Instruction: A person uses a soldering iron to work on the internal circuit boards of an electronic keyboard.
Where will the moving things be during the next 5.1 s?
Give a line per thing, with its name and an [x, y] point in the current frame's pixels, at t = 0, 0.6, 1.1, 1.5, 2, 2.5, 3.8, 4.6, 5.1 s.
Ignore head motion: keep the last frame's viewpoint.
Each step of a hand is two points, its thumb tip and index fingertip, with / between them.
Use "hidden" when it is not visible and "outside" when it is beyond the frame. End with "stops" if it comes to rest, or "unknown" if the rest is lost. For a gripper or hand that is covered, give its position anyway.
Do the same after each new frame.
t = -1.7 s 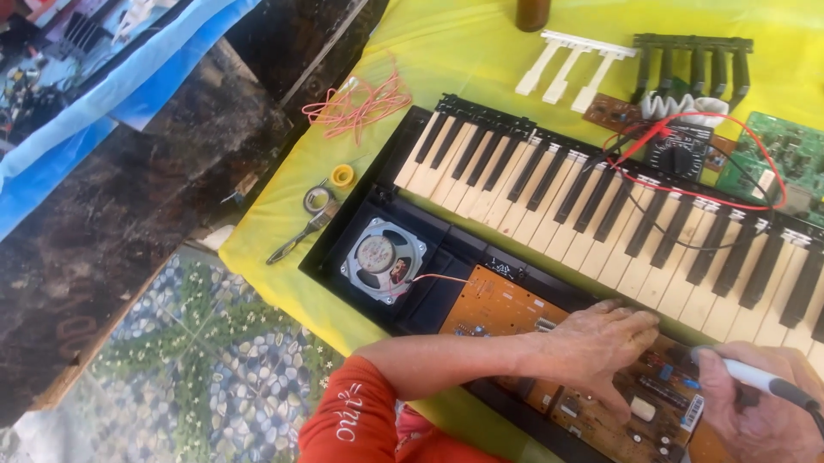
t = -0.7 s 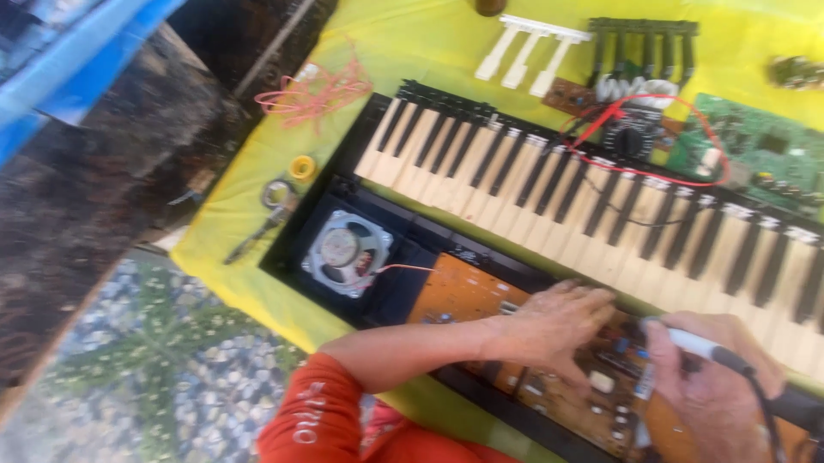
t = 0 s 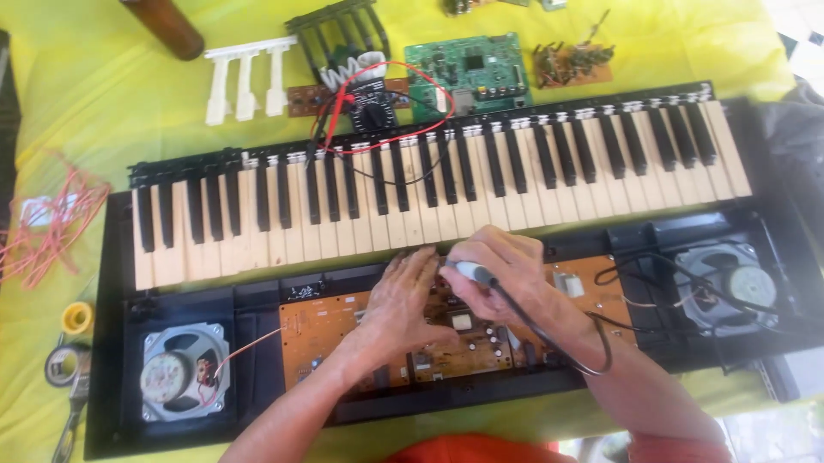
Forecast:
white and grey soldering iron: [469, 270] [465, 274] [477, 267] [480, 247] [483, 249] [474, 251] [475, 263] [465, 251] [476, 244]
right hand: [443, 266]/[448, 262] [448, 269]/[449, 263] [455, 261]/[459, 258] [458, 248]/[463, 249] [463, 247]/[468, 250] [460, 244]/[464, 246] [451, 258]/[455, 257] [444, 249]/[452, 250] [449, 244]/[451, 243]

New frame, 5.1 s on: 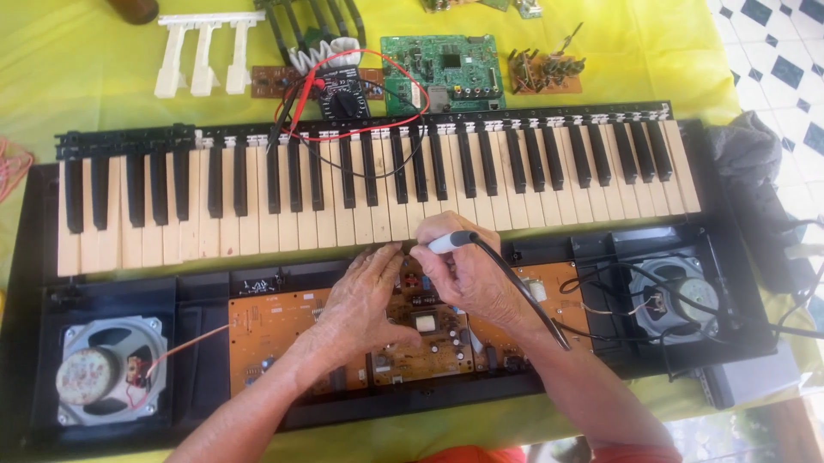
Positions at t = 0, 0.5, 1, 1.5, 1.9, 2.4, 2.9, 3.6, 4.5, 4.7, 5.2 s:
white and grey soldering iron: [443, 243] [433, 258] [445, 244] [449, 253] [446, 258] [447, 253] [441, 250] [452, 240] [483, 219] [475, 218] [470, 198]
right hand: [416, 242]/[418, 242] [407, 261]/[410, 253] [414, 253]/[421, 244] [410, 255]/[415, 256] [413, 260]/[417, 259] [417, 255]/[425, 251] [413, 247]/[423, 249] [418, 245]/[429, 243] [461, 220]/[466, 232] [454, 218]/[460, 232] [451, 213]/[457, 216]

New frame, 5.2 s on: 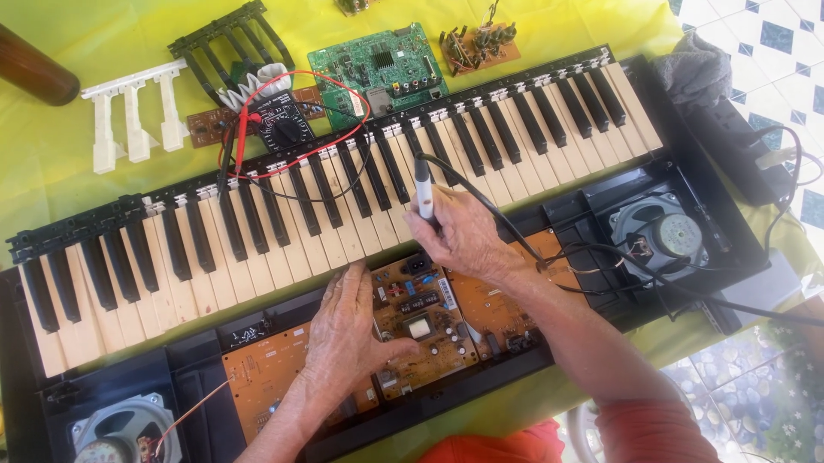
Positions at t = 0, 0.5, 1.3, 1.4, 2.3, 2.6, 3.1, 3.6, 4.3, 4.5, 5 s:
white and grey soldering iron: [424, 195] [414, 206] [450, 208] [450, 209] [444, 269] [455, 278] [455, 289] [468, 253] [490, 246] [485, 248] [464, 251]
right hand: [408, 215]/[416, 216] [407, 220]/[412, 219] [417, 214]/[436, 227] [417, 215]/[435, 226] [416, 246]/[412, 247] [420, 250]/[417, 256] [423, 257]/[419, 265] [429, 238]/[444, 253] [440, 224]/[457, 245] [436, 229]/[453, 248] [429, 234]/[441, 250]

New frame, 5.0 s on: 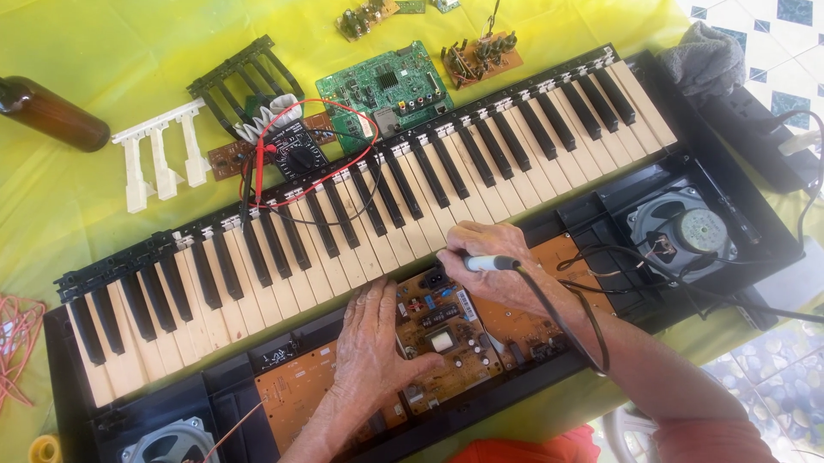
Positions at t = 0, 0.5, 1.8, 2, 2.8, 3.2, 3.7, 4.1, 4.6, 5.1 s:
white and grey soldering iron: [482, 262] [485, 269] [425, 289] [425, 284] [432, 261] [419, 282] [423, 284] [413, 290] [434, 263] [434, 260]
left hand: [445, 359]/[391, 282] [447, 361]/[391, 283] [444, 361]/[390, 283] [435, 360]/[381, 283] [404, 356]/[371, 291] [397, 359]/[360, 297] [397, 360]/[361, 298] [397, 359]/[362, 298] [397, 357]/[363, 296] [398, 357]/[368, 293]
right hand: [445, 248]/[459, 263] [428, 258]/[444, 278] [393, 269]/[407, 283] [392, 273]/[406, 279] [401, 294]/[400, 279] [392, 310]/[384, 291] [390, 314]/[387, 297] [385, 319]/[377, 297] [395, 281]/[401, 275] [399, 275]/[407, 271]

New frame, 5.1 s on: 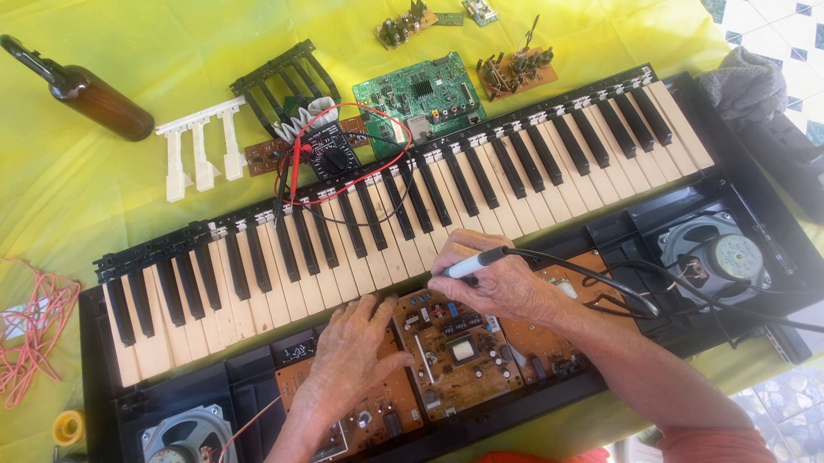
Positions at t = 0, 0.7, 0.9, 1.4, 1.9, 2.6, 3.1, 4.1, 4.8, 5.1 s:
white and grey soldering iron: [465, 266] [480, 271] [464, 282] [455, 295] [449, 304] [495, 262] [506, 252] [500, 259] [498, 250] [497, 250]
left hand: [417, 361]/[391, 296] [419, 360]/[391, 297] [417, 359]/[390, 297] [416, 358]/[389, 298] [430, 362]/[392, 293] [448, 366]/[406, 289] [449, 361]/[418, 287] [459, 367]/[418, 288] stops
right hand: [429, 279]/[437, 275] [434, 278]/[444, 278] [424, 296]/[431, 290] [416, 310]/[426, 298] [410, 316]/[420, 302] [459, 256]/[475, 269] [473, 243]/[491, 260] [471, 244]/[487, 262] stops

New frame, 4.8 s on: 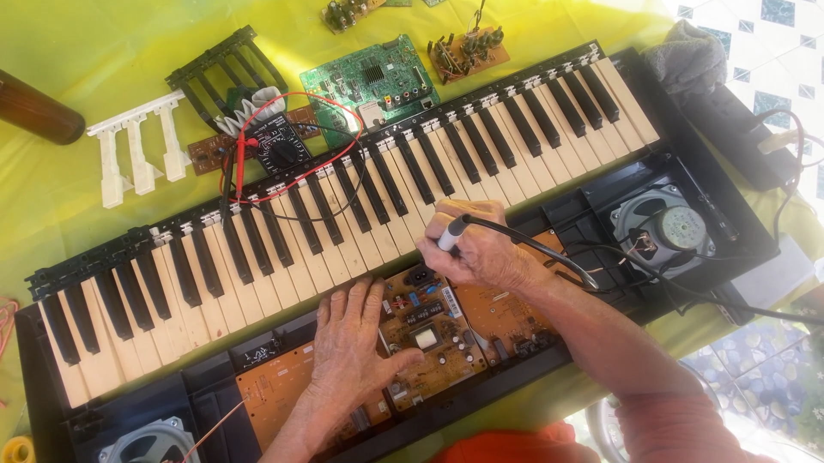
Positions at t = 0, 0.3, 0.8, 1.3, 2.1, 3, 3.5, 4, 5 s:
white and grey soldering iron: [449, 237] [448, 237] [440, 236] [446, 244] [486, 311] [550, 326] [538, 321] [538, 327] [537, 328]
left hand: [425, 356]/[378, 281] [423, 355]/[377, 281] [425, 355]/[378, 281] [425, 356]/[378, 281] [426, 355]/[379, 280] [440, 359]/[397, 274] [436, 355]/[382, 272] [429, 358]/[384, 277] [426, 357]/[381, 281]
right hand: [421, 235]/[440, 246] [418, 237]/[436, 246] [415, 235]/[434, 245] [410, 242]/[442, 249] [445, 309]/[461, 307] [508, 339]/[512, 316] [497, 332]/[502, 312] [501, 327]/[503, 319] [500, 328]/[503, 321]

